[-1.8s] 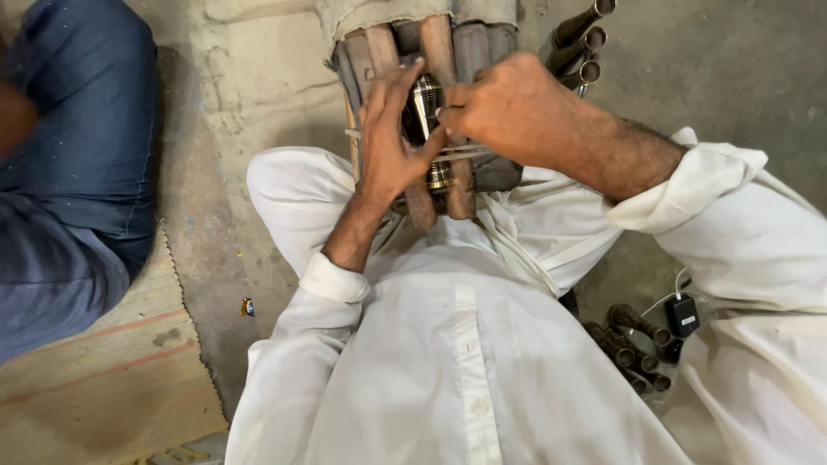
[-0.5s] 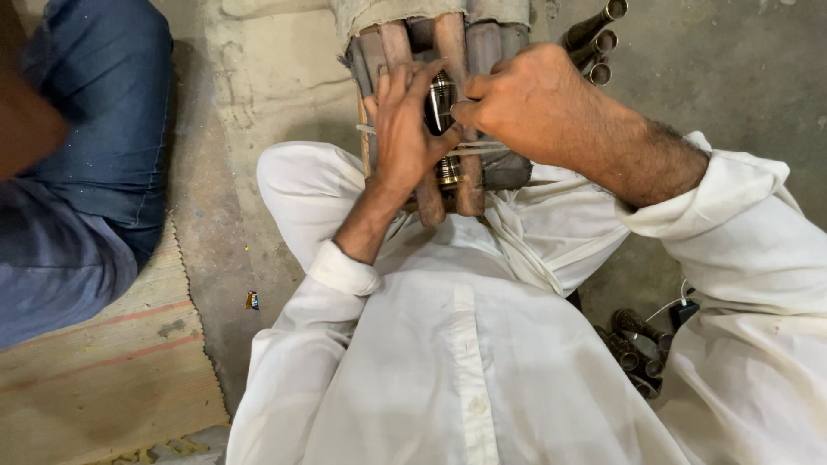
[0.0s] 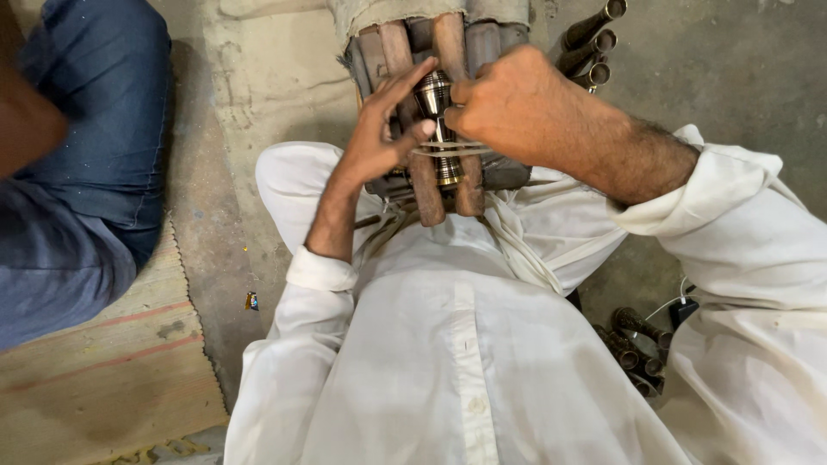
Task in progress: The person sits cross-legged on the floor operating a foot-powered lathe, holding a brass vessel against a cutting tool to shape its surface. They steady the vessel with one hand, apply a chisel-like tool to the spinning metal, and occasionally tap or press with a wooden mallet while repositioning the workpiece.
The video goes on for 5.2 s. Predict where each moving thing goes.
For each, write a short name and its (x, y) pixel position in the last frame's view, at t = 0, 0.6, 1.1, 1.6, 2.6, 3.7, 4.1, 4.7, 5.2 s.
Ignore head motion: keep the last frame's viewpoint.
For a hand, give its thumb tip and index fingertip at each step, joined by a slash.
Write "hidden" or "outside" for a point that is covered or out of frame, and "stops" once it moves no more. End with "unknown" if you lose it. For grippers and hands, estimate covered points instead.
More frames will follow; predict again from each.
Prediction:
engraved black and brass vase: (441, 125) (399, 142) (390, 173) (399, 171) (393, 167) (377, 192) (377, 190) (375, 197) (363, 207)
steel dividers: hidden hidden hidden hidden (429, 161) (378, 189) hidden hidden hidden
left hand: (444, 128)/(434, 56) (395, 121)/(390, 62) (381, 139)/(375, 88) (383, 133)/(385, 89) (383, 154)/(381, 123) (378, 201)/(375, 168) (377, 185)/(379, 177) (376, 191)/(375, 183) (366, 201)/(365, 193)
right hand: (483, 115)/(474, 112) (413, 123)/(402, 117) (399, 141)/(401, 140) (404, 145)/(405, 143) (427, 172)/(422, 150) (403, 197)/(385, 190) (397, 194)/(394, 188) (397, 192)/(377, 186) (383, 206)/(379, 193)

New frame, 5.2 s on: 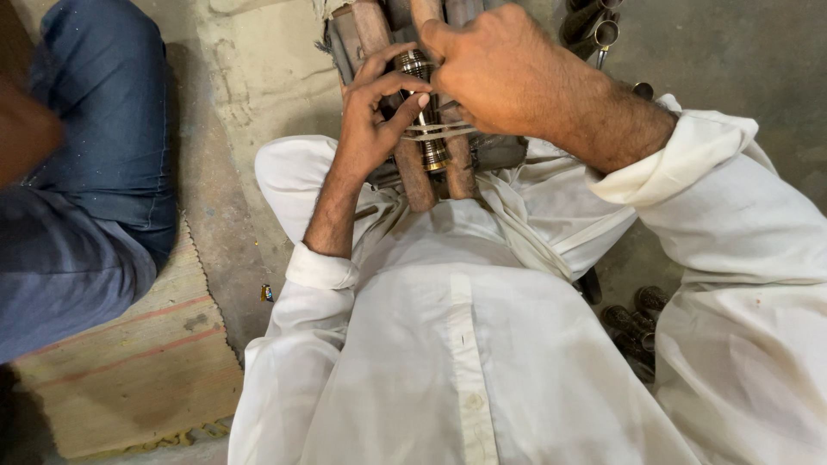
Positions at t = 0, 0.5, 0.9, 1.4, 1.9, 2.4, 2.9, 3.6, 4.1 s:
engraved black and brass vase: (425, 112) (422, 116) (434, 159) (435, 157) (440, 152) (435, 154) (439, 161) (421, 81) (432, 73)
left hand: (430, 100)/(429, 84) (424, 109)/(415, 41) (411, 107)/(409, 61) (408, 100)/(403, 84) (414, 102)/(410, 89) (415, 105)/(407, 89) (407, 104)/(410, 53) (418, 61)/(416, 4) (446, 83)/outside
right hand: (469, 96)/(463, 67) (457, 94)/(446, 79) (417, 109)/(409, 97) (405, 105)/(395, 92) (426, 102)/(419, 87) (422, 108)/(415, 91) (431, 115)/(424, 98) (476, 66)/(480, 41) (486, 80)/(477, 35)

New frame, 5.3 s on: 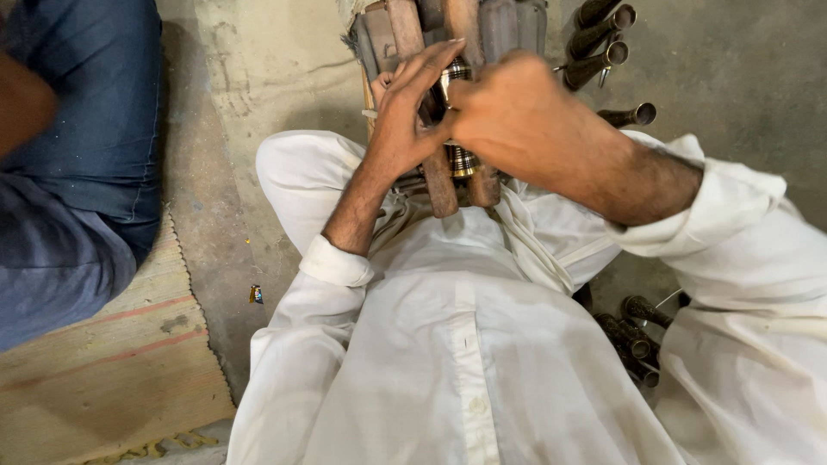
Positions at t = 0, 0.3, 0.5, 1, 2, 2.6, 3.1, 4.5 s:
engraved black and brass vase: (456, 114) (465, 157) (469, 151) (466, 95) (467, 95) (467, 97) (468, 94) (458, 50)
left hand: (465, 120)/(459, 42) (464, 116)/(456, 56) (463, 113)/(461, 51) (477, 94)/(468, 11) (470, 119)/(466, 9) (477, 136)/(475, 6) (485, 122)/(488, 71) (467, 108)/(477, 70)
right hand: (486, 127)/(494, 122) (479, 109)/(479, 97) (477, 95)/(488, 87) (499, 100)/(505, 67) (505, 144)/(508, 118) (521, 69)/(515, 58) (540, 89)/(509, 69) (518, 91)/(521, 77)

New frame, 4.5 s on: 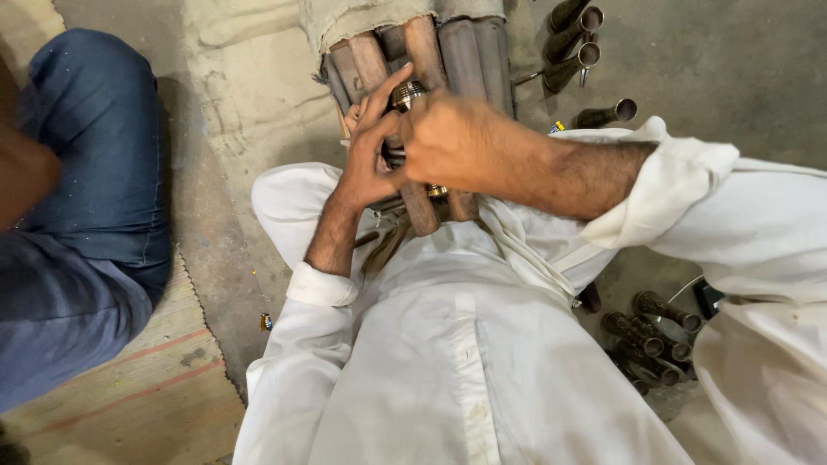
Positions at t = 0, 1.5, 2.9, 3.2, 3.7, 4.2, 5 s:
engraved black and brass vase: (413, 103) (432, 134) (428, 128) (428, 128) (428, 128) (426, 123) (439, 119)
steel dividers: hidden (480, 57) (483, 40) stops
small engraving chisel: hidden (375, 238) (368, 207) (324, 187) (331, 137) (388, 64) (358, 66)
dark wooden mallet stick: hidden hidden hidden hidden hidden (635, 182) (525, 121)
left hand: (418, 158)/(422, 127) (451, 158)/(416, 77) (358, 210)/(367, 197) (318, 165)/(318, 153) (324, 129)/(327, 113) (412, 94)/(391, 63) (375, 86)/(376, 61)
right hand: (448, 149)/(448, 138) (458, 75)/(456, 25) (697, 91)/(704, 80) (565, 253)/(568, 258) (566, 261)/(568, 268) (603, 175)/(600, 166) (503, 135)/(491, 123)

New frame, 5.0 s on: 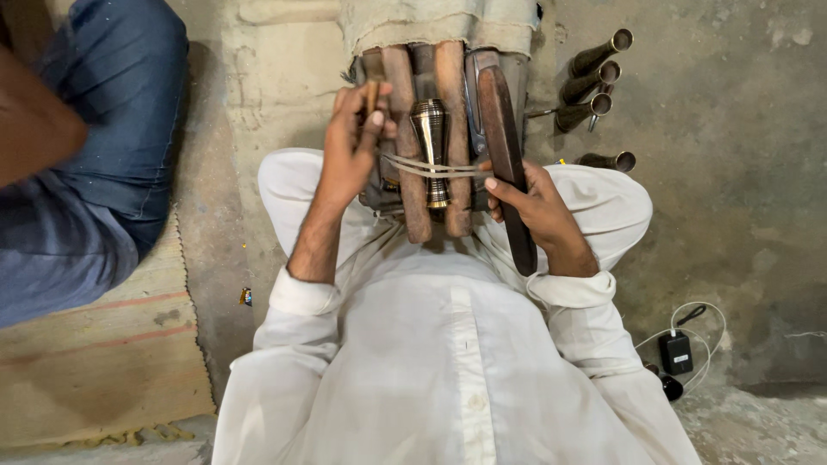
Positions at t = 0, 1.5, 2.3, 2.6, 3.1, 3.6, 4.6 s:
small engraving chisel: (371, 103) (344, 141) (386, 125) (395, 129) (443, 120) (451, 112) (420, 117)
dark wooden mallet stick: (508, 171) (512, 169) (502, 138) (502, 90) (568, 80) (589, 62) (582, 77)
left hand: (385, 114)/(390, 93) (348, 138)/(354, 124) (427, 134)/(406, 125) (427, 136)/(406, 134) (453, 137)/(445, 107) (454, 132)/(445, 103) (441, 134)/(422, 116)
right hand: (487, 179)/(480, 165) (497, 176)/(484, 157) (499, 180)/(493, 151) (505, 104)/(510, 69) (574, 94)/(570, 59) (594, 93)/(591, 45) (579, 91)/(562, 58)

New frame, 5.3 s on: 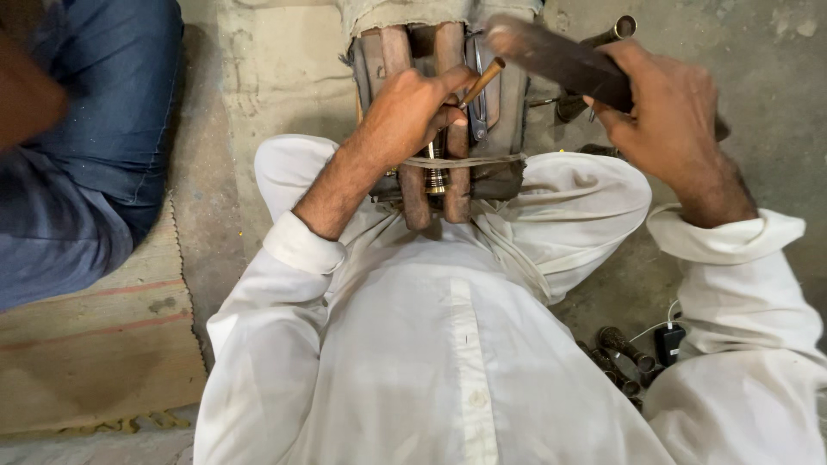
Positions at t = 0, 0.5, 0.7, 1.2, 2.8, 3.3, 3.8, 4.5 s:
small engraving chisel: (476, 87) (491, 97) (492, 97) (467, 90) (388, 108) (393, 120) (392, 102) (425, 96)
dark wooden mallet stick: (601, 79) (617, 100) (614, 107) (622, 101) hidden hidden (496, 37) (582, 48)
left hand: (469, 117)/(474, 78) (472, 123)/(486, 91) (473, 127)/(490, 93) (459, 118)/(463, 84) (423, 117)/(400, 118) (425, 122)/(399, 129) (419, 110)/(400, 101) (442, 109)/(422, 91)
right hand: (590, 98)/(599, 59) (590, 127)/(618, 107) (588, 133)/(613, 107) (582, 111)/(611, 88) unknown

